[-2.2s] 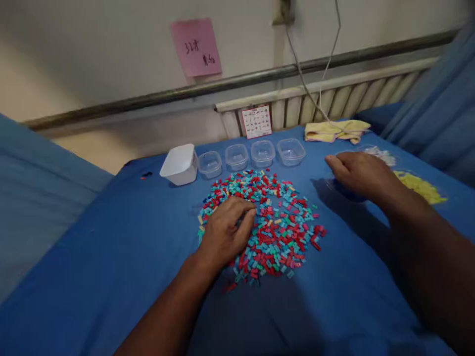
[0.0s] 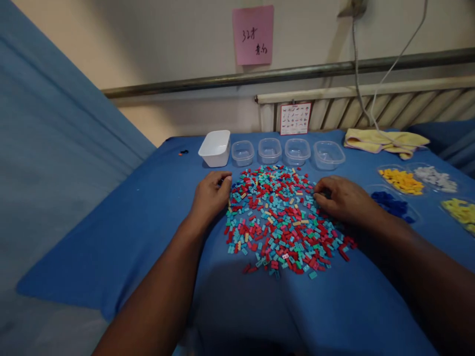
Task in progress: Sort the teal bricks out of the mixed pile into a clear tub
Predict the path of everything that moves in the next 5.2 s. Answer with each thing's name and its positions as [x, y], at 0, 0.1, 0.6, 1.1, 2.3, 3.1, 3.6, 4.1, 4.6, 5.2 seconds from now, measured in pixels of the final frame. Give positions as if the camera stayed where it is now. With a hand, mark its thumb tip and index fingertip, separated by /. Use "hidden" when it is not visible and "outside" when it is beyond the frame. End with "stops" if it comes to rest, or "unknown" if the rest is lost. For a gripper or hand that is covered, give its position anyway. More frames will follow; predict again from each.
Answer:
left hand: [230, 178]/[233, 176] [236, 180]/[237, 173] [299, 222]/[291, 194] [258, 215]/[268, 208] [256, 194]/[254, 202] [275, 197]/[278, 196] [240, 192]/[240, 188] [228, 188]/[230, 184] [234, 189]/[241, 185] [230, 192]/[234, 193]
right hand: [316, 194]/[317, 196] [317, 194]/[319, 195] [300, 203]/[299, 201] [309, 208]/[312, 214] [313, 193]/[317, 203] [296, 205]/[288, 211] [298, 203]/[290, 209] [297, 206]/[290, 213] [296, 209]/[288, 216] [301, 204]/[292, 210]

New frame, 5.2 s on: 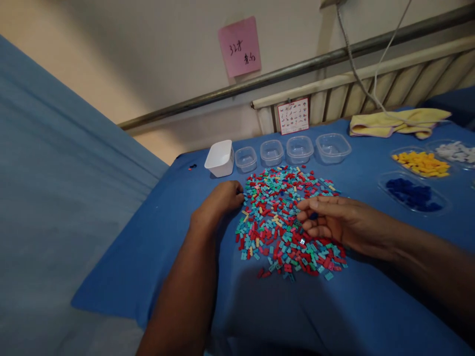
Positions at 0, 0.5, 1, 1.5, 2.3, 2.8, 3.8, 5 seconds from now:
pile of mixed teal and red bricks: [287, 221] [287, 221] [287, 221] [287, 221] [287, 221] [287, 221] [287, 221] [301, 219]
handful of dark blue bricks: hidden hidden [306, 212] [313, 206] [309, 211] [317, 199] hidden hidden
left hand: [239, 198]/[244, 198] [234, 194]/[237, 195] [303, 208]/[308, 206] [267, 189]/[271, 191] [294, 198]/[302, 193] [284, 190]/[281, 195] [273, 179]/[275, 178] [296, 204]/[280, 181]
right hand: [306, 203]/[299, 210] [308, 202]/[300, 208] [312, 187]/[296, 202] [313, 191]/[306, 197] [309, 191]/[299, 200] [314, 187]/[310, 188] [405, 168]/[388, 167] [335, 187]/[335, 190]

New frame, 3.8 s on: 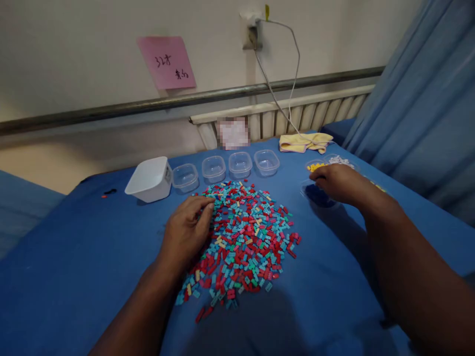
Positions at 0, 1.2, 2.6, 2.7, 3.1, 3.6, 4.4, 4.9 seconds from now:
pile of mixed teal and red bricks: [239, 239] [247, 242] [240, 248] [242, 248] [238, 241] [239, 250] stops
left hand: [212, 207]/[216, 204] [239, 228]/[224, 205] [203, 268]/[198, 240] [221, 260]/[214, 232] [251, 281]/[247, 242] [220, 218]/[225, 222] [219, 223]/[226, 220] [228, 227]/[230, 225]
right hand: [315, 182]/[306, 181] [272, 204]/[274, 205] [268, 236]/[258, 240] [266, 234]/[252, 222] [257, 273]/[240, 241] [263, 219]/[272, 227] [261, 222]/[270, 231] [259, 225]/[269, 232]

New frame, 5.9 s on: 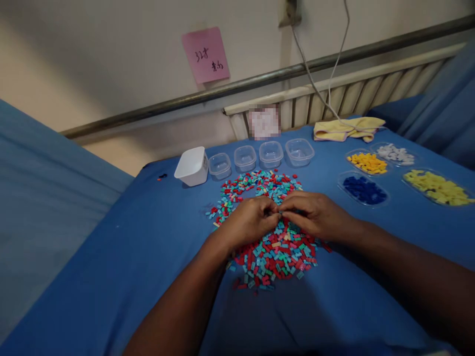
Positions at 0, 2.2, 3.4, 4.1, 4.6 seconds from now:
few dark blue bricks: hidden [312, 195] [312, 203] [303, 213] hidden
left hand: [276, 218]/[277, 219] [237, 192]/[236, 197] [234, 194]/[243, 193] [295, 206]/[293, 205] [256, 183]/[261, 184]
right hand: [286, 215]/[278, 216] [297, 183]/[298, 185] [290, 189]/[298, 201] [291, 188]/[286, 199] [339, 168]/[329, 164]

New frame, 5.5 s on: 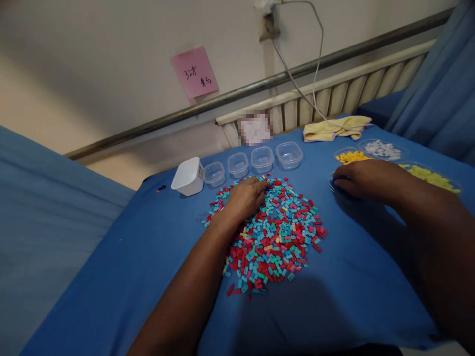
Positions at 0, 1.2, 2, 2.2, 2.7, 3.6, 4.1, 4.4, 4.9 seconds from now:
pile of mixed teal and red bricks: [267, 233] [267, 233] [267, 233] [267, 233] [267, 233] [267, 233] [267, 233] [267, 233] [256, 229]
left hand: [262, 191]/[269, 185] [252, 194]/[254, 191] [242, 226]/[242, 233] [242, 222]/[244, 224] [265, 200]/[272, 197] [245, 191]/[246, 193] [248, 180]/[246, 186] [264, 199]/[261, 207] [270, 269]/[272, 263]

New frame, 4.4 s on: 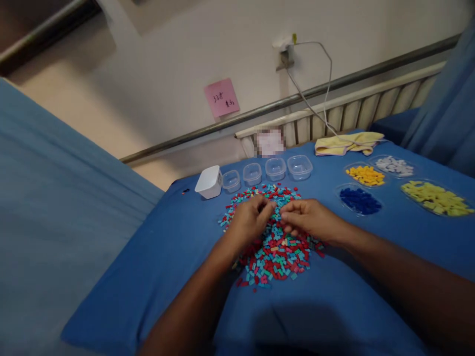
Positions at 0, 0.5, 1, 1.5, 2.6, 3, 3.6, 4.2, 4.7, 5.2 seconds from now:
clear tub of dark blue bricks: [360, 201] [360, 201] [360, 201] [355, 198] [355, 194] [355, 198] [322, 173] [320, 160] [325, 158] [325, 158]
empty clear plastic tub: [300, 167] [300, 167] [300, 167] [300, 167] [300, 167] [300, 167] [300, 167] [300, 167] [298, 171] [317, 175]
pile of mixed teal and red bricks: [270, 236] [265, 227] [264, 237] [262, 229] stops
left hand: [273, 203]/[270, 211] [274, 264]/[277, 260] [301, 320]/[297, 273] [295, 305]/[293, 267] [290, 296]/[291, 263] [290, 296]/[290, 263] [288, 299]/[290, 266] [296, 308]/[292, 269] [287, 306]/[287, 265] [255, 232]/[251, 212]
right hand: [278, 216]/[282, 220] [281, 267]/[266, 262] [330, 238]/[327, 227] [364, 204]/[362, 197] [345, 200]/[366, 189] [348, 207]/[367, 193] [316, 180]/[328, 175] [315, 159]/[323, 153] [303, 181]/[305, 178] [307, 203]/[302, 190]

